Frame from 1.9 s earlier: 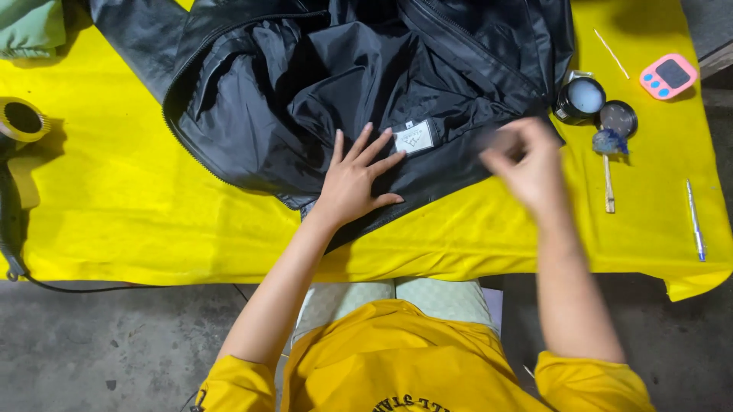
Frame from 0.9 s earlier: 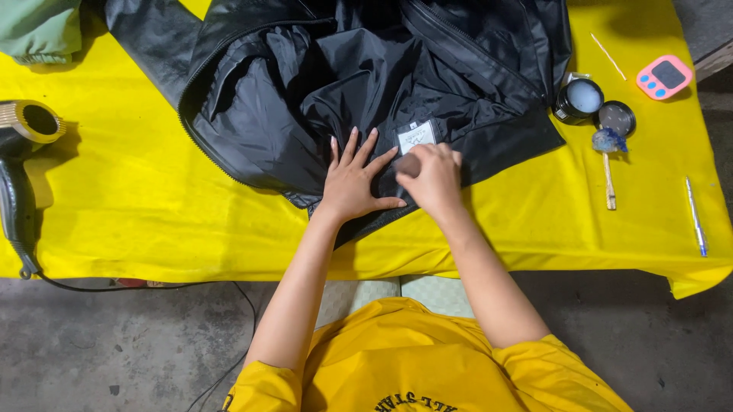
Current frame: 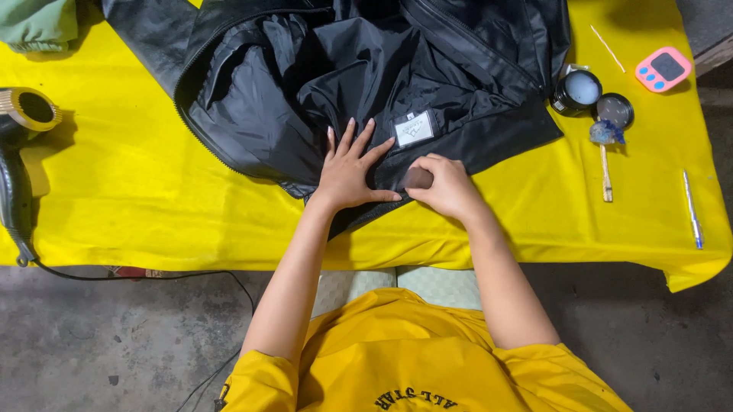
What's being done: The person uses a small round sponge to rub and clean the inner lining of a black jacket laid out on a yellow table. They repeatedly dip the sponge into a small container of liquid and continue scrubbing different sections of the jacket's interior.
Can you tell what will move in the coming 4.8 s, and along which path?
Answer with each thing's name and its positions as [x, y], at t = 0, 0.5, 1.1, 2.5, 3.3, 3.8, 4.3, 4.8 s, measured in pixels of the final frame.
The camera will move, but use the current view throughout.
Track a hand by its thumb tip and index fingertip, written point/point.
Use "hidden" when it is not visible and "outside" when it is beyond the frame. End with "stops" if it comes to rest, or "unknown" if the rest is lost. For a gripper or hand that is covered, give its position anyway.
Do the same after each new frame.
small brown sponge: [418, 179] [411, 177] [409, 188] [441, 182] [435, 180] [457, 174] [544, 152] [502, 82]
black leather jacket: [369, 71] [369, 71] [369, 71] [369, 71] [368, 72] [368, 72] [373, 67] [377, 52]
left hand: [402, 200]/[394, 141] [400, 209]/[395, 138] [398, 212]/[395, 138] [335, 156]/[323, 117] [318, 193]/[293, 186] [321, 190]/[290, 178] [297, 179]/[278, 168] [402, 114]/[397, 92]
right hand: [404, 195]/[410, 174] [397, 190]/[402, 169] [402, 200]/[405, 177] [430, 196]/[439, 171] [424, 194]/[435, 170] [444, 183]/[458, 166] [525, 156]/[555, 139] [484, 84]/[504, 69]

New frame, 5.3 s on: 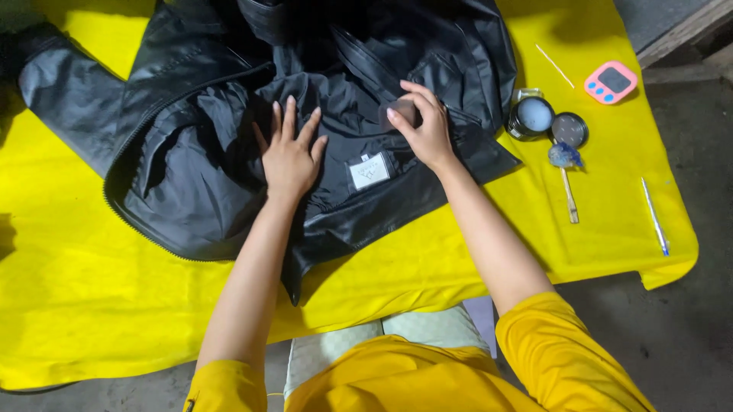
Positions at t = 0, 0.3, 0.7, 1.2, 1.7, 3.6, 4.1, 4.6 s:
small brown sponge: [399, 114] [430, 147] [508, 191] [555, 110] [531, 111] [540, 102] [556, 92] [440, 205]
left hand: [327, 137]/[321, 111] [353, 161]/[359, 148] [415, 217]/[417, 179] [446, 226]/[445, 173] [443, 228]/[442, 175] [281, 178]/[283, 157] [372, 208]/[375, 194] [423, 249]/[415, 229]
right hand: [388, 114]/[396, 106] [417, 145]/[418, 124] [499, 191]/[512, 174] [547, 116]/[556, 99] [535, 113]/[531, 106] [527, 104]/[539, 115] [548, 96]/[562, 80] [432, 215]/[440, 193]

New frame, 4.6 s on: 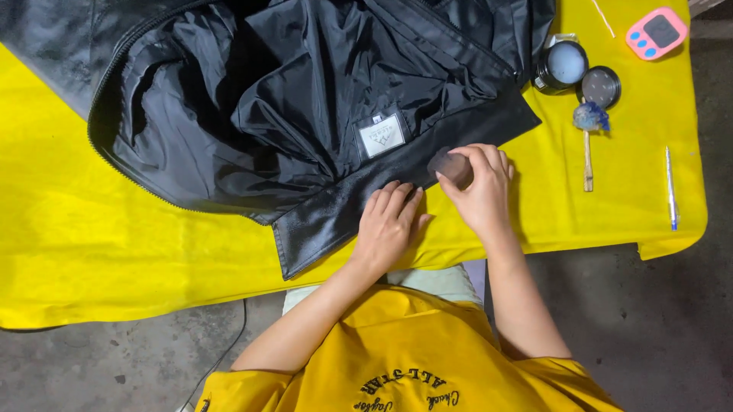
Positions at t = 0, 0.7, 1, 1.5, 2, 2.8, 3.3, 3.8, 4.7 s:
small brown sponge: [450, 168] [435, 184] [449, 172] [455, 164] [447, 165] [432, 170] [440, 160] [425, 168] [433, 165]
left hand: [428, 214]/[421, 192] [403, 203]/[401, 202] [403, 203]/[400, 204] [397, 204]/[392, 205] stops
right hand: [441, 178]/[452, 154] [420, 196]/[428, 175] [434, 181]/[448, 164] [443, 167]/[454, 153] [432, 171]/[450, 153] [420, 177]/[432, 160] [427, 170]/[442, 153] [412, 178]/[424, 159] [421, 173]/[432, 155]

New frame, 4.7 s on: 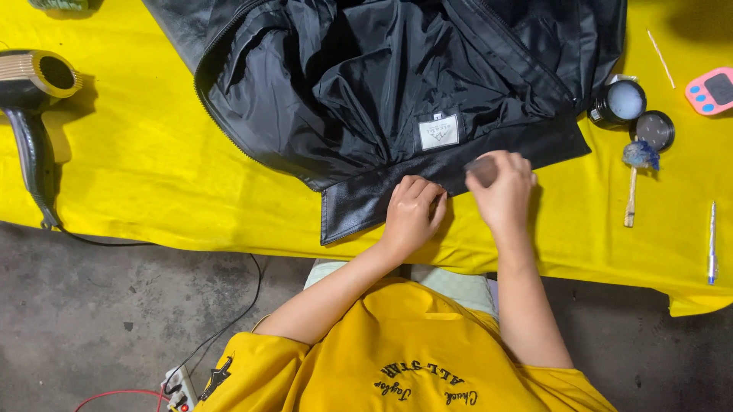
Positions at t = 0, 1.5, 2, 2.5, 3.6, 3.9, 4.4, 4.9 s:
small brown sponge: [482, 172] [475, 168] [470, 171] [478, 165] [467, 164] [485, 170] [465, 163] [475, 149]
left hand: [442, 197]/[440, 195] [439, 184]/[443, 151] [441, 184]/[445, 151] [442, 183]/[446, 150] [440, 184]/[443, 153] [451, 190]/[457, 156] [439, 199]/[449, 183] [446, 193]/[456, 181]
right hand: [469, 177]/[484, 162] [463, 172]/[479, 158] [457, 178]/[472, 161] [465, 170]/[483, 155] [455, 171]/[472, 153] [469, 174]/[490, 159] [449, 170]/[466, 151] [461, 153]/[482, 138]

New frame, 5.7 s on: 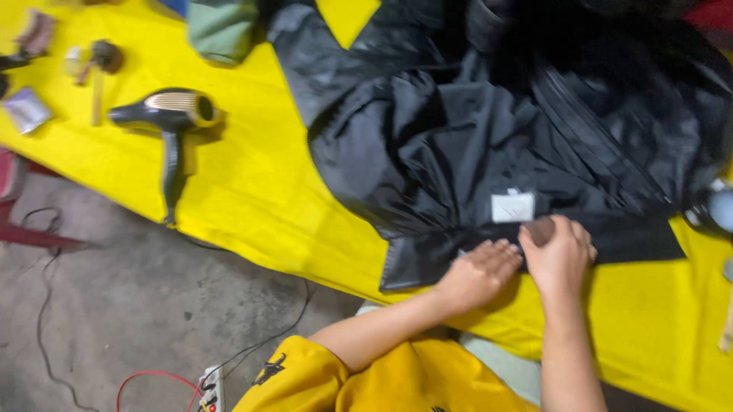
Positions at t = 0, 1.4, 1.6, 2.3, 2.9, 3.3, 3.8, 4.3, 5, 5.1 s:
left hand: [511, 262]/[518, 258] [511, 279]/[523, 256] [509, 269]/[517, 258] stops

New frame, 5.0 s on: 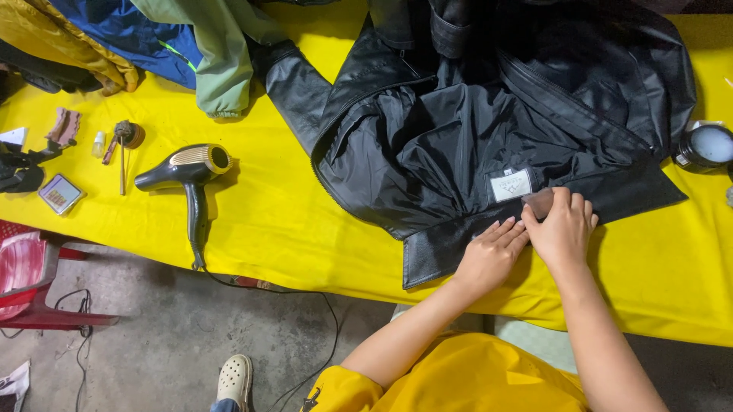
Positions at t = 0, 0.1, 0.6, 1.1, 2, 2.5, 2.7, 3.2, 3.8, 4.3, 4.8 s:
small brown sponge: [538, 203] [537, 203] [538, 204] [537, 203] [537, 204] [531, 206] [530, 204] [518, 206] [482, 217] [578, 194] [515, 216]
left hand: [518, 242]/[529, 230] [519, 240]/[529, 230] [519, 240]/[528, 230] [520, 240]/[529, 229] [519, 240]/[526, 230] [519, 239]/[529, 231] [518, 239]/[529, 232] [515, 242]/[523, 234] [527, 277]/[518, 258] [535, 282]/[533, 244] [490, 260]/[489, 245]
right hand: [526, 210]/[555, 195] [525, 209]/[555, 195] [525, 208]/[555, 196] [525, 210]/[555, 196] [524, 209]/[553, 195] [516, 212]/[541, 198] [517, 212]/[539, 197] [504, 212]/[526, 198] [472, 225]/[490, 209] [559, 197]/[587, 190] [501, 222]/[525, 208]

